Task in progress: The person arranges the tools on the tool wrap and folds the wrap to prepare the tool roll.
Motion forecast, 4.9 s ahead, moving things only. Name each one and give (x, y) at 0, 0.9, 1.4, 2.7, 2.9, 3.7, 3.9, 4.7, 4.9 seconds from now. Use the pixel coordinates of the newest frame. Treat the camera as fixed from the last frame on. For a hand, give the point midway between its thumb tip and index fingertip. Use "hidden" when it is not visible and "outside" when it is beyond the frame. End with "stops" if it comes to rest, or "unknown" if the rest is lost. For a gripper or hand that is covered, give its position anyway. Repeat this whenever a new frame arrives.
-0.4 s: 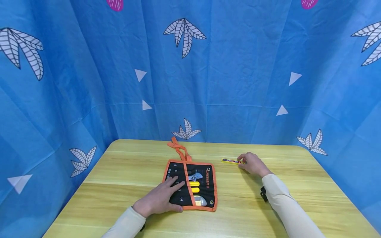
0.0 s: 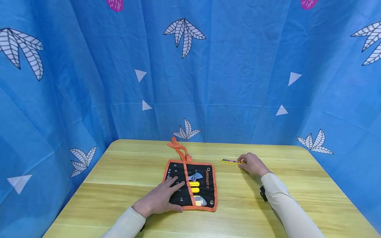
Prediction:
yellow utility knife: (232, 161) (226, 161) (217, 161) (201, 163) (200, 164) (198, 166) stops
right hand: (239, 163) (232, 162) (223, 161) (207, 162) (206, 162) (205, 166) stops

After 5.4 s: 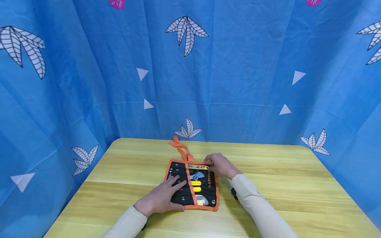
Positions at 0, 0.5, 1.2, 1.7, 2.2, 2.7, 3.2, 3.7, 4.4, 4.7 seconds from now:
right hand: (206, 166) (207, 167) (204, 166) (202, 166) (200, 166) (198, 165) (199, 165) (197, 165) stops

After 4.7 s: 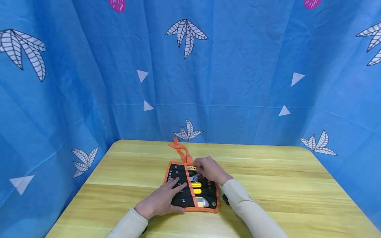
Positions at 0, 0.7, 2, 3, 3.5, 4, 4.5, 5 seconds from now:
yellow utility knife: (192, 168) (203, 178) (203, 178) (203, 178) (203, 178) (207, 186) (210, 194) hidden
black tool wrap with orange trim: (192, 187) (192, 187) (203, 188) (205, 187) (205, 186) (205, 192) (207, 196) (208, 197)
right hand: (196, 166) (201, 202) (217, 206) (220, 197) (221, 194) (222, 200) (224, 203) (227, 195)

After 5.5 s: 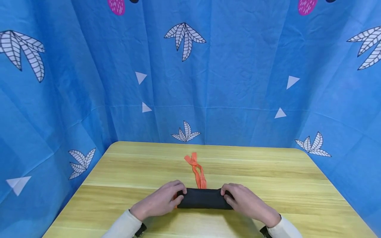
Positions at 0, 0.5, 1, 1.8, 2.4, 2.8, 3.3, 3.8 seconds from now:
left hand: (187, 195) (189, 194) (186, 204) (186, 200) (187, 192) stops
right hand: (224, 195) (222, 198) (224, 209) (222, 202) (222, 195) (222, 197) (223, 198) unknown

